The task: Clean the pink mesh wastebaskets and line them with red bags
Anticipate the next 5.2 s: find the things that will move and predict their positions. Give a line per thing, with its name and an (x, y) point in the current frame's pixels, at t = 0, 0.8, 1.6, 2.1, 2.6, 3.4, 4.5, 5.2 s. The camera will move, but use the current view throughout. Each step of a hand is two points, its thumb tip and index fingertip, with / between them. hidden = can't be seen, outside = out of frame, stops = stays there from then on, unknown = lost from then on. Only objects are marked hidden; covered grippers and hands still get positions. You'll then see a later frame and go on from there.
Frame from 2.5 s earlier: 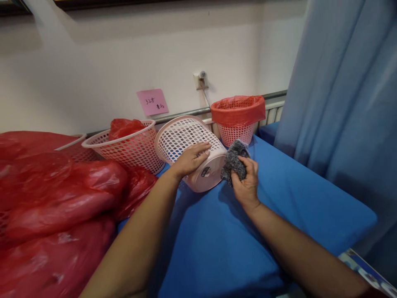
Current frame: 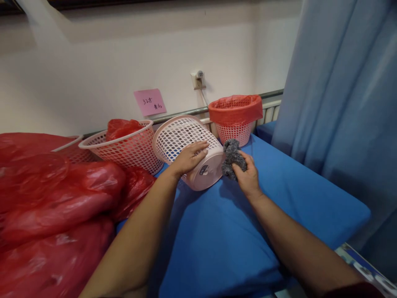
pink mesh wastebasket: (189, 151) (190, 152) (190, 153) (187, 152) (189, 154) hidden (196, 162) (215, 162)
dark gray cleaning cloth: (233, 158) (237, 162) (211, 184) (225, 154) (226, 203) (253, 166) (249, 156) (211, 185)
right hand: (235, 165)/(235, 153) (236, 165)/(235, 158) (217, 192)/(213, 192) (231, 162)/(230, 149) (221, 193)/(218, 194) (247, 157)/(242, 156) (246, 171)/(251, 155) (216, 187)/(211, 174)

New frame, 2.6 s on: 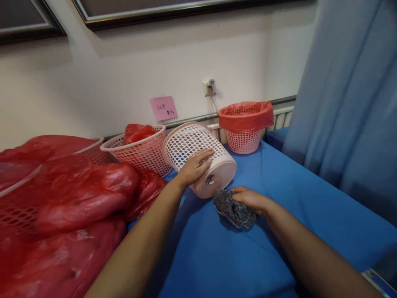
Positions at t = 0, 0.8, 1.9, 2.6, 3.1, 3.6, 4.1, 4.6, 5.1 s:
pink mesh wastebasket: (199, 159) hidden (205, 167) (223, 168) (207, 165) (209, 165) (207, 164) (209, 164) (211, 163)
dark gray cleaning cloth: (234, 210) (263, 174) (260, 164) (219, 190) (199, 201) (207, 193) (220, 183) (226, 179) (229, 175)
right hand: (229, 200)/(226, 201) (257, 165)/(252, 163) (256, 179)/(262, 164) (224, 193)/(219, 180) (208, 208)/(199, 192) (215, 202)/(206, 192) (229, 193)/(219, 185) (235, 189)/(224, 182) (238, 186)/(227, 180)

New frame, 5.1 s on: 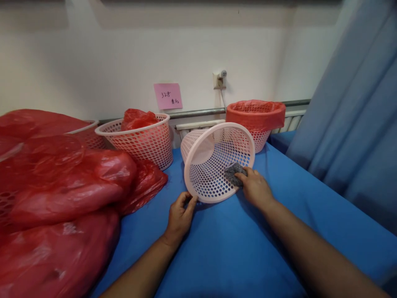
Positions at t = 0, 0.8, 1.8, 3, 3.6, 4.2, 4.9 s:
dark gray cleaning cloth: (234, 174) (212, 195) (228, 180) (229, 178) (232, 176) stops
left hand: (197, 197)/(198, 200) (205, 202)/(205, 198) (199, 199)/(199, 199) (198, 200)/(198, 200) (200, 200)/(200, 201) (197, 199)/(197, 199) (189, 195)/(189, 192)
right hand: (243, 186)/(232, 179) (225, 208)/(211, 194) (238, 191)/(227, 181) (239, 190)/(227, 182) (242, 188)/(230, 179) (242, 185)/(233, 176) (240, 191)/(229, 177)

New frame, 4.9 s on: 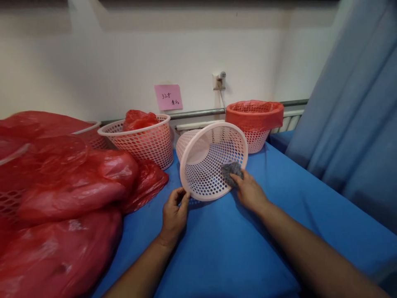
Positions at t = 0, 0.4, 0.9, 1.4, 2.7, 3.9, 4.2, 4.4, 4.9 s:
dark gray cleaning cloth: (231, 173) (231, 179) (213, 191) (217, 186) (220, 181) (233, 168) (213, 189) (226, 179) (214, 188)
left hand: (190, 193)/(190, 190) (199, 196)/(200, 196) (204, 199)/(204, 196) (200, 196)/(200, 195) (200, 195)/(199, 193) (190, 192)/(190, 193) (203, 200)/(203, 195) (195, 195)/(196, 196) (206, 200)/(206, 195)
right hand: (239, 189)/(229, 176) (242, 189)/(228, 181) (227, 204)/(213, 190) (227, 202)/(216, 186) (231, 195)/(219, 184) (244, 182)/(232, 173) (224, 204)/(211, 190) (238, 189)/(225, 181) (226, 201)/(215, 187)

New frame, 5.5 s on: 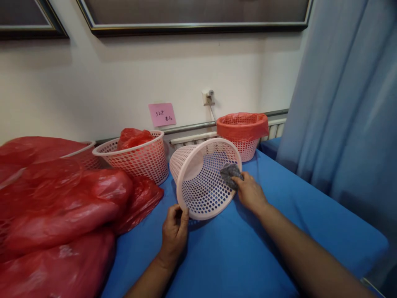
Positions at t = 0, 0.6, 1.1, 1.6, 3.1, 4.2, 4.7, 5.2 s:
dark gray cleaning cloth: (231, 175) (232, 172) (221, 143) (180, 159) (203, 218) (187, 217) (231, 168) (223, 191)
left hand: (187, 208)/(187, 208) (184, 209)/(185, 206) (183, 209)/(178, 192) (180, 208)/(179, 193) (177, 207)/(179, 191) (177, 206)/(177, 193) stops
right hand: (240, 189)/(230, 180) (241, 183)/(231, 178) (227, 145)/(222, 129) (198, 174)/(180, 165) (214, 228)/(210, 227) (184, 223)/(182, 203) (238, 172)/(234, 164) (232, 194)/(225, 191)

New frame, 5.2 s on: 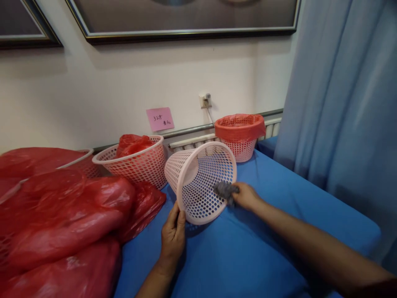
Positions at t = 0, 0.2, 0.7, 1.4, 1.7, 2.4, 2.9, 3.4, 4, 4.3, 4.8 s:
dark gray cleaning cloth: (226, 192) (223, 153) (208, 217) (229, 186) (216, 208) (229, 161) (191, 215) (233, 176) (218, 201) (201, 218) (210, 206)
left hand: (183, 210)/(183, 199) (185, 208)/(185, 196) (181, 207)/(181, 197) (182, 210)/(181, 196) (183, 211)/(181, 198) (181, 209)/(180, 196) (181, 210)/(180, 196) (181, 210)/(182, 196) (180, 210)/(180, 197) (179, 211)/(179, 198) (190, 212)/(188, 206)
right hand: (234, 194)/(228, 192) (228, 153)/(225, 149) (220, 232)/(211, 234) (238, 198)/(228, 189) (223, 223)/(212, 209) (239, 171)/(227, 166) (189, 216)/(184, 208) (234, 173)/(231, 172) (229, 212)/(219, 200) (216, 225)/(202, 213) (220, 217)/(209, 204)

